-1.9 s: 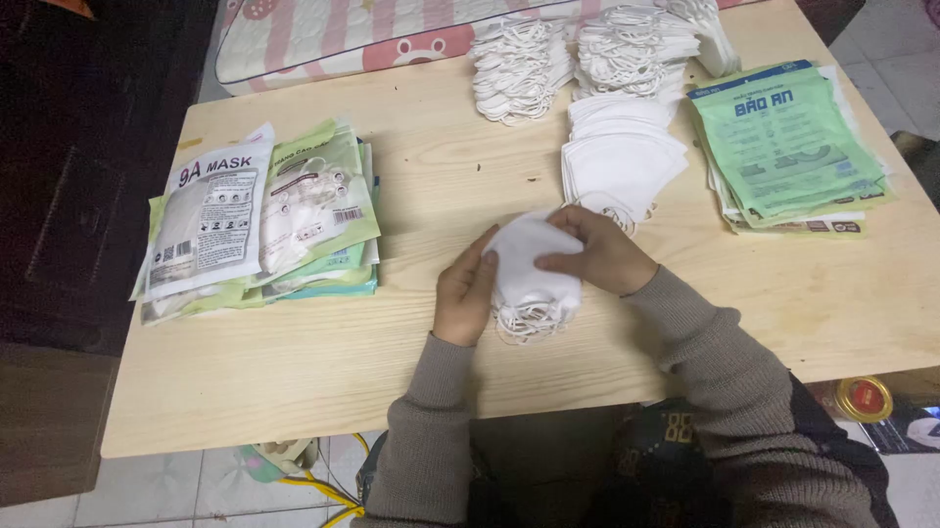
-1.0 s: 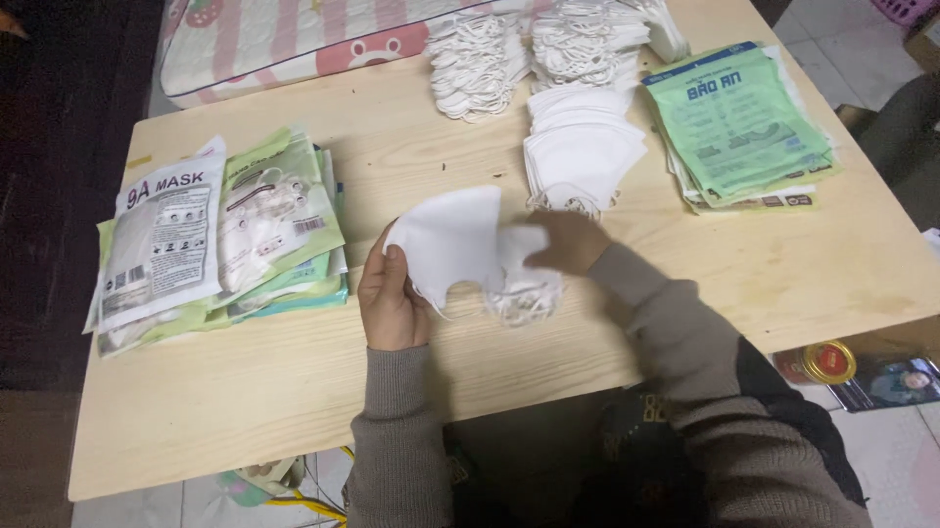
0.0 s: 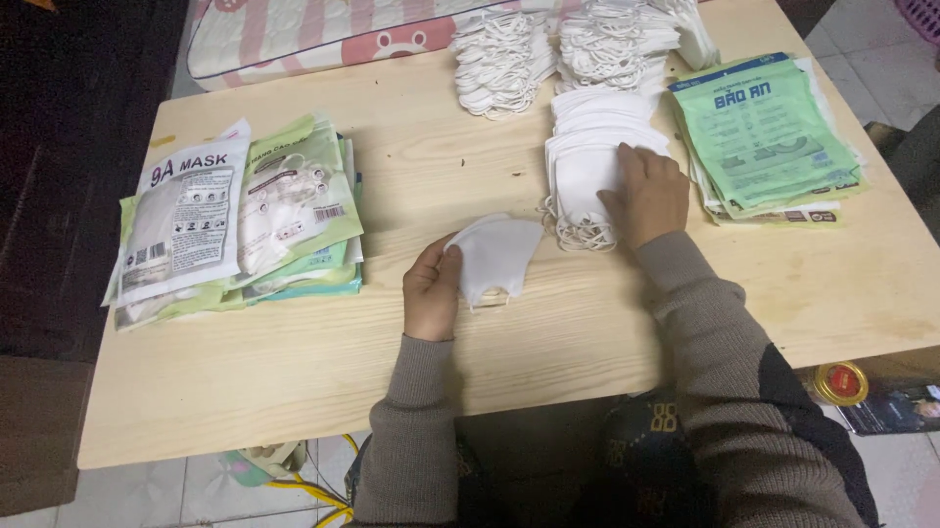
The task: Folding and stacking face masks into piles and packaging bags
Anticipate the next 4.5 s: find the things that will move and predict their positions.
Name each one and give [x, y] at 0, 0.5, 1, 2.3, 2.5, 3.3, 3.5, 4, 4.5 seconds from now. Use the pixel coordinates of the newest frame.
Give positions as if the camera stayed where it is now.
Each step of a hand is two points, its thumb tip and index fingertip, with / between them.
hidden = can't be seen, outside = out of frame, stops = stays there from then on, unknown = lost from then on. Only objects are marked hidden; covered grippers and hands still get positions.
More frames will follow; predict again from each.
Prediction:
stack of white face masks: [493, 257] [485, 255] [506, 268] [510, 270] [511, 270] [491, 273] [508, 277] stops
white folded face mask: [593, 183] [574, 196] [515, 263] hidden hidden hidden hidden hidden hidden
white folded face mask: hidden hidden hidden [591, 196] [590, 198] [542, 263] [522, 273] hidden hidden
left hand: [454, 248]/[460, 233] [452, 249]/[459, 233] [471, 250]/[476, 234] [473, 249]/[479, 234] [473, 248]/[479, 234] [468, 247]/[475, 231] [471, 246]/[478, 231] [477, 251]/[481, 235] [477, 261]/[478, 227]
right hand: [606, 193]/[622, 148] [584, 197]/[597, 177] [516, 263]/[520, 243] [609, 206]/[624, 159] [611, 196]/[616, 173] [544, 254]/[546, 240] [523, 261]/[528, 249] [532, 239]/[528, 230] [603, 208]/[622, 163]

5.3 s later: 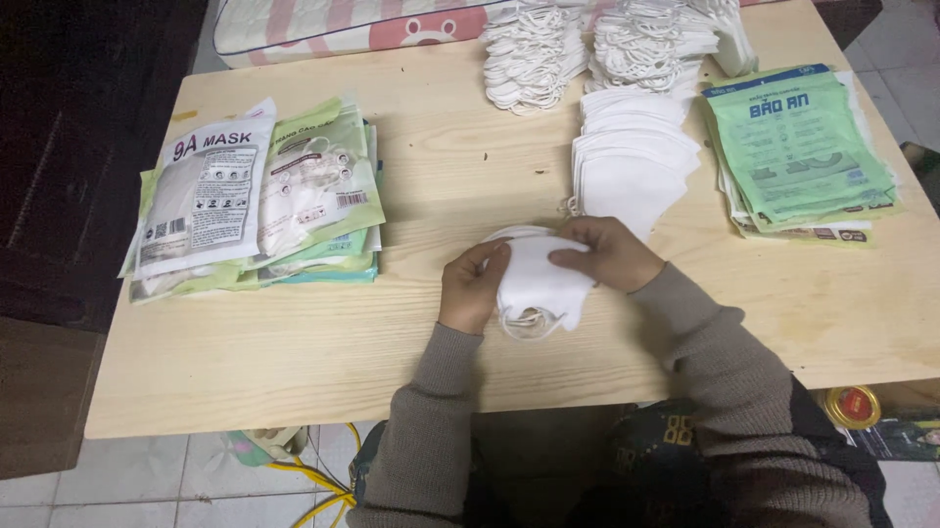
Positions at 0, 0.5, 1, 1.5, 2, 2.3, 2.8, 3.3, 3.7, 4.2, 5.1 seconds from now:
white folded face mask: hidden [617, 191] [616, 198] [555, 263] [540, 272] hidden hidden hidden hidden hidden hidden
white folded face mask: hidden hidden hidden hidden hidden [617, 188] [616, 184] [566, 255] [545, 267] hidden hidden
left hand: [504, 247]/[509, 241] [502, 249]/[508, 245] [497, 247]/[504, 245] [490, 241]/[503, 240] [504, 249]/[507, 237] [506, 250]/[510, 239] [502, 248]/[505, 239] [500, 246]/[503, 237] [487, 245]/[500, 241] [507, 259]/[479, 204] [501, 249]/[507, 238]
right hand: [552, 258]/[548, 247] [631, 204]/[656, 156] [651, 177]/[651, 174] [574, 233]/[575, 221] [566, 225]/[567, 214] [629, 205]/[651, 162] [650, 167]/[654, 161] [590, 221]/[596, 195] [559, 240]/[560, 221] [616, 193]/[630, 162] [640, 175]/[643, 166]

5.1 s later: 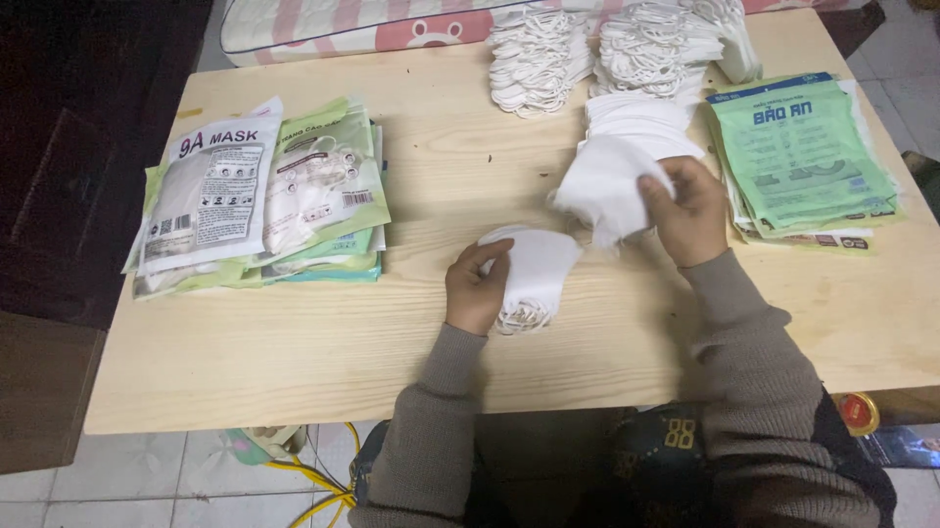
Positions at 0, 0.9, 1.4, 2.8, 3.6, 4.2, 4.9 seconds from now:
white folded face mask: [609, 188] [549, 266] hidden hidden hidden hidden hidden
white folded face mask: hidden [619, 186] [619, 189] [544, 264] hidden hidden hidden
white folded face mask: hidden hidden hidden [617, 186] [560, 256] [547, 267] hidden
right hand: [644, 179]/[647, 169] [636, 206]/[660, 163] [658, 181]/[661, 173] [632, 203]/[659, 162] [584, 236]/[583, 231] [631, 197]/[648, 164] [634, 194]/[654, 172]

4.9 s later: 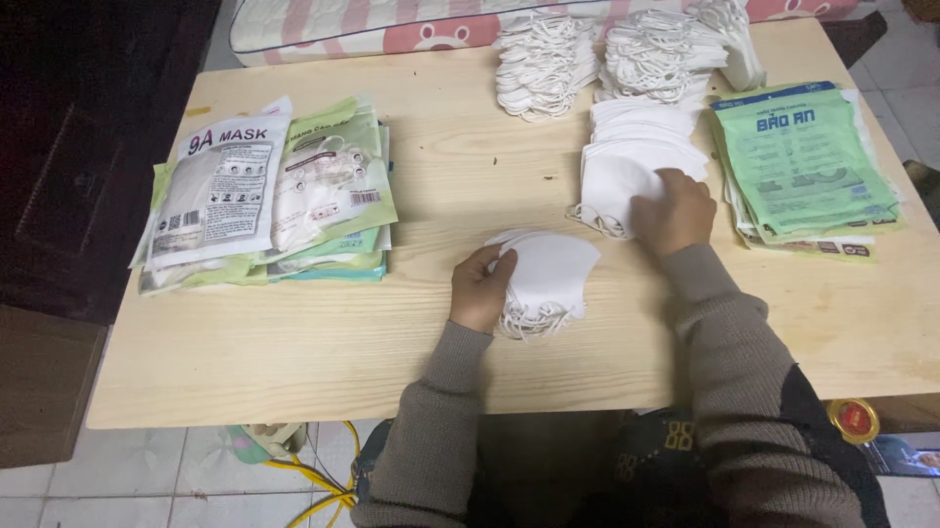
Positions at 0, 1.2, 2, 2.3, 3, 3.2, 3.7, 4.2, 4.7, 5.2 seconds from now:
stack of white face masks: [546, 276] [551, 277] [554, 250] [554, 257] [531, 276] [517, 265] [542, 263] [517, 280] [518, 302] [539, 304]
left hand: [513, 249]/[516, 244] [553, 254]/[542, 231] [542, 224]/[547, 200] [550, 227]/[547, 209] [516, 251]/[518, 251] [504, 252]/[505, 238] [509, 250]/[490, 220] [481, 232]/[512, 243] [439, 238]/[465, 257] [425, 249]/[451, 262]
right hand: [638, 199]/[658, 178] [581, 281]/[577, 245] [542, 294]/[566, 231] [543, 290]/[557, 247] [553, 253]/[541, 250] [581, 250]/[556, 222] [556, 270]/[555, 252] [521, 301]/[518, 280] [536, 309]/[527, 278] [564, 302]/[551, 267]

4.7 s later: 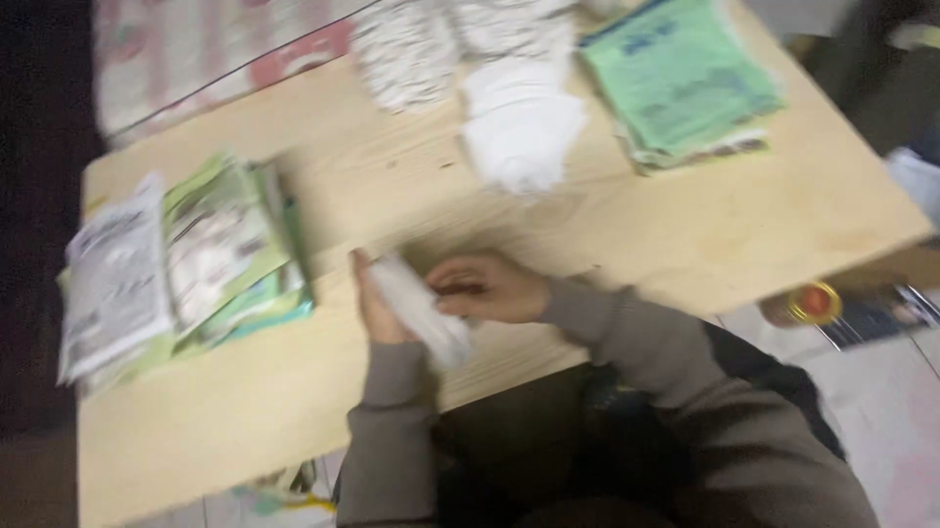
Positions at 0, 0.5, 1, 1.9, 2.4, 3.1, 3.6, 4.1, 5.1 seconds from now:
stack of white face masks: [420, 308] [437, 305] [430, 313] [432, 311] [438, 309] stops
left hand: [311, 281]/[349, 286] [306, 294]/[342, 294] [306, 301]/[341, 299] [322, 287]/[354, 284] [333, 277]/[365, 276] [349, 267]/[378, 266] [359, 261]/[388, 260] [370, 256]/[399, 256] [385, 252]/[415, 253]
right hand: [441, 308]/[427, 279] [459, 294]/[439, 263] [448, 324]/[428, 299] [437, 329]/[419, 301] [439, 315]/[424, 283] [439, 320]/[418, 288] [439, 300]/[415, 285] [442, 315]/[421, 285] [443, 301]/[420, 280]

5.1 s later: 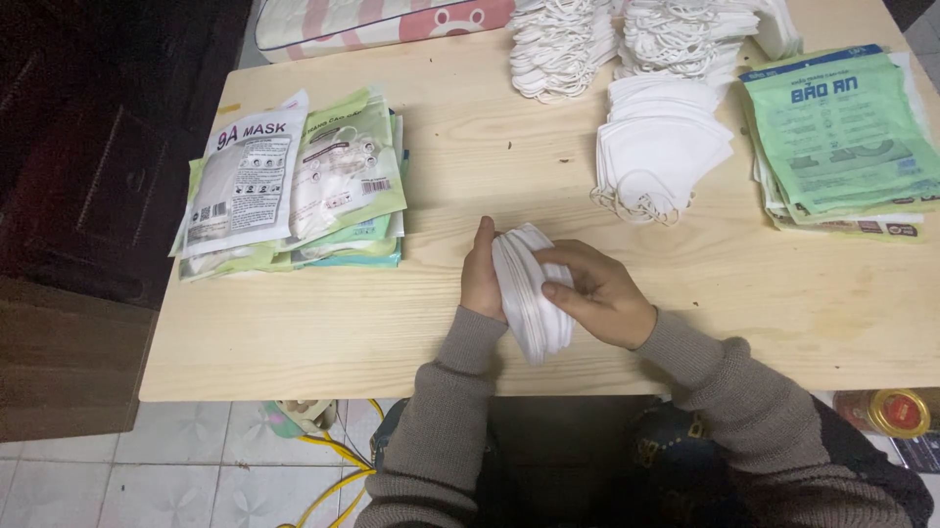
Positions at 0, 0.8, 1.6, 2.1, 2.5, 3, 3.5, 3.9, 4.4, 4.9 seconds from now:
stack of white face masks: [532, 292] [532, 292] [535, 291] [536, 291] [542, 280] [595, 196] [488, 206] [480, 210] [538, 239] [536, 233]
few white folded face masks: hidden hidden hidden hidden hidden [561, 277] [562, 263] [587, 246] [683, 169] [683, 169]
left hand: [487, 222]/[512, 234] [494, 219]/[514, 228] [494, 220]/[513, 228] [494, 217]/[508, 227] [496, 212]/[501, 225] [530, 232]/[524, 222] [488, 226]/[496, 225] [474, 224]/[475, 212] [524, 258]/[524, 228] [536, 257]/[527, 223]
right hand: [544, 284]/[530, 257] [545, 285]/[533, 243] [548, 279]/[528, 257] [540, 291]/[530, 254] [542, 279]/[547, 220] [624, 211]/[637, 185] [563, 264]/[591, 225] [597, 238]/[598, 219] [584, 265]/[592, 184] [538, 259]/[557, 197]

